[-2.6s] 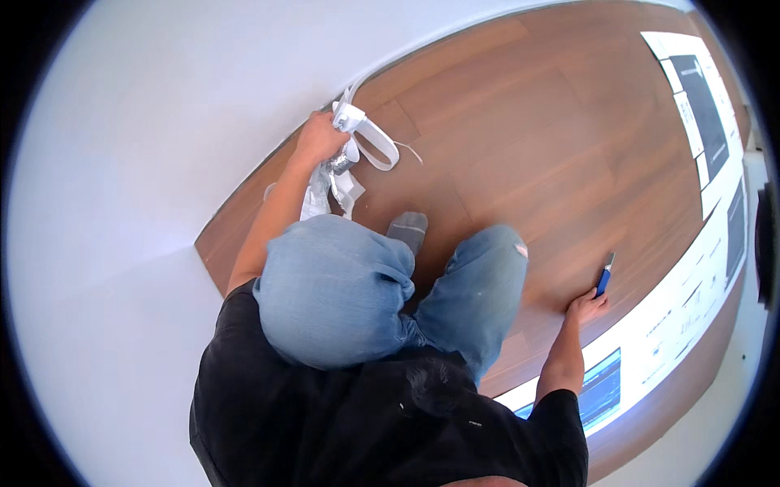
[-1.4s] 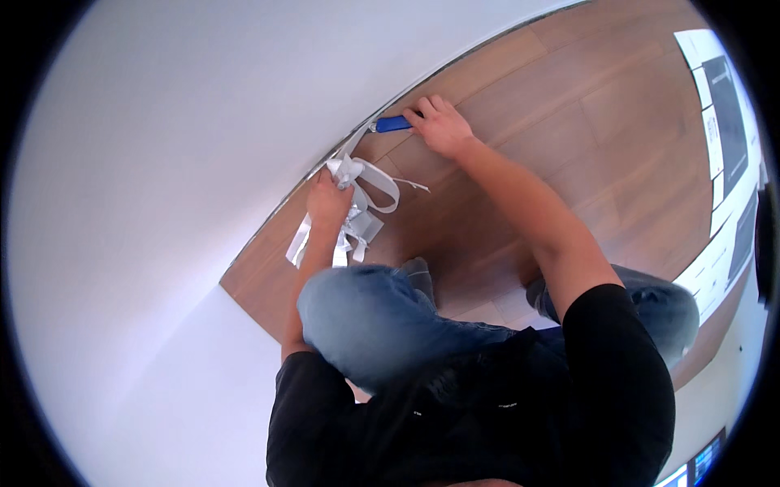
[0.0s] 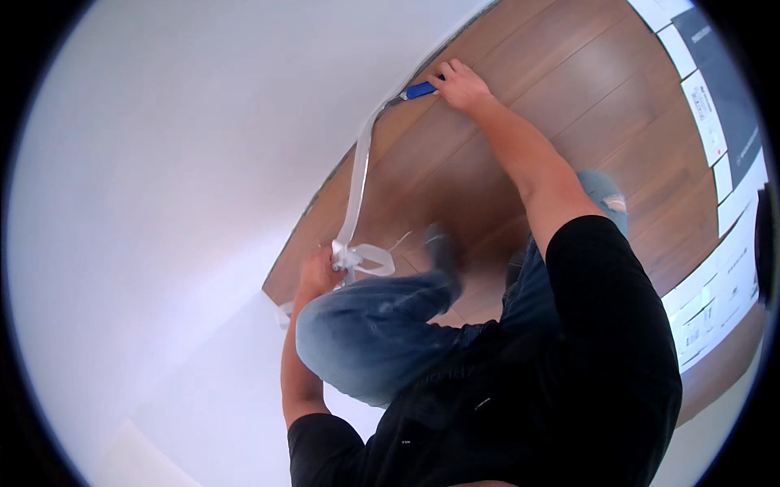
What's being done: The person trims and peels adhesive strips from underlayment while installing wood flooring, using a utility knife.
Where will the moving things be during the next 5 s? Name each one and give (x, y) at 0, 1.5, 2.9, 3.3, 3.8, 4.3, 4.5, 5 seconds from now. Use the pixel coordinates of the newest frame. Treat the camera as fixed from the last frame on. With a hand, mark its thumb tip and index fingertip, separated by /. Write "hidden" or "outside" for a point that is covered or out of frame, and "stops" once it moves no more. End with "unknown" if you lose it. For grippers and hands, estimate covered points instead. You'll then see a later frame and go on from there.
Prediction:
blue utility knife: (417, 91) (388, 97) (439, 16) (446, 23) outside outside outside outside
bunch of white and silver underlayment strips: (347, 259) (391, 342) (393, 217) (391, 228) (423, 160) (463, 44) (451, 46) (523, 53)
left hand: (344, 270)/(337, 255) (382, 299)/(376, 291) (413, 236)/(403, 230) (432, 228)/(426, 222) (445, 165)/(437, 157) (464, 44)/(437, 31) (455, 43)/(427, 37) (543, 64)/(516, 45)
right hand: (436, 92)/(428, 77) (404, 92)/(394, 80) (459, 13)/(445, 3) (470, 14)/(454, 5) outside outside outside outside

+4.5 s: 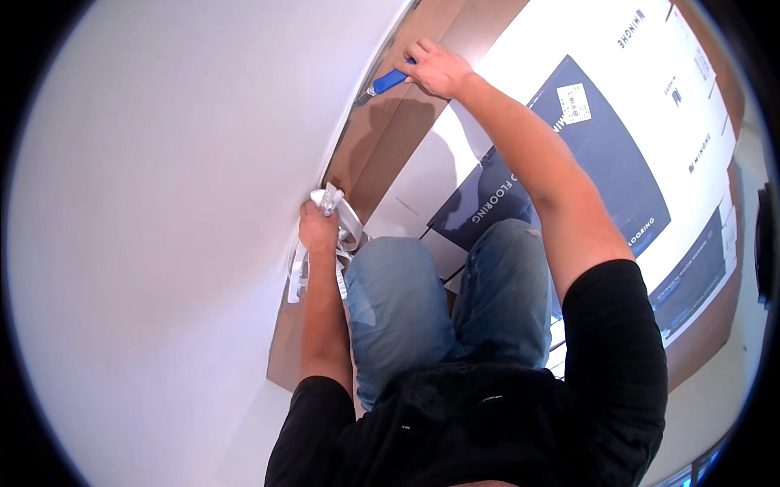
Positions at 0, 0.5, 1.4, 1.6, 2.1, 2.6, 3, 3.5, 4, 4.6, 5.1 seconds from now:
blue utility knife: (388, 82) (417, 51) outside outside (637, 33) (620, 38) (633, 54) (619, 62) outside outside outside
bunch of white and silver underlayment strips: (331, 213) (359, 251) (349, 276) (350, 275) (513, 43) outside outside outside outside outside outside
left hand: (334, 211)/(317, 204) (372, 258)/(356, 245) (365, 285)/(348, 271) (365, 291)/(349, 275) (526, 62)/(512, 25) outside outside outside outside outside outside
right hand: (408, 79)/(398, 66) (444, 46)/(431, 36) outside outside (638, 49)/(646, 50) (623, 56)/(635, 53) (633, 63)/(643, 62) (625, 72)/(627, 70) unknown

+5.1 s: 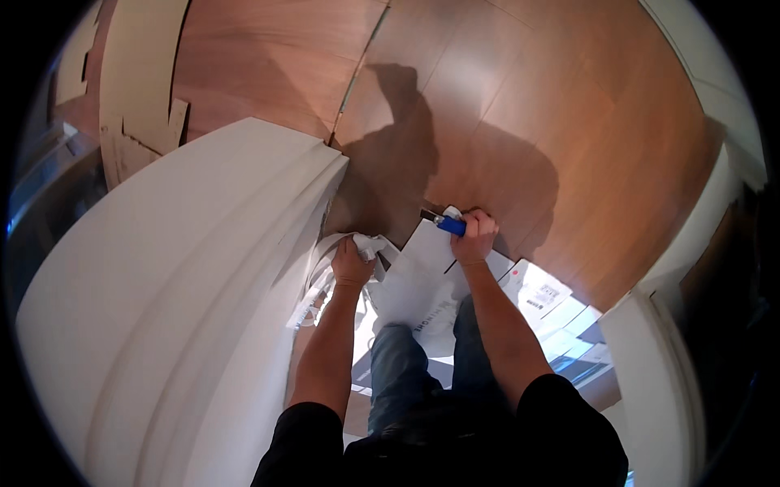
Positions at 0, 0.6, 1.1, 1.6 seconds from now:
blue utility knife: (448, 223) (458, 202) (561, 332) (512, 402)
bunch of white and silver underlayment strips: (361, 252) (371, 235) (480, 392) (478, 420)
left hand: (373, 253)/(355, 237) (380, 243)/(361, 225) (471, 394)/(487, 387) (470, 425)/(469, 406)
right hand: (458, 224)/(462, 215) (467, 212)/(470, 206) (506, 313)/(501, 301) (490, 394)/(486, 386)

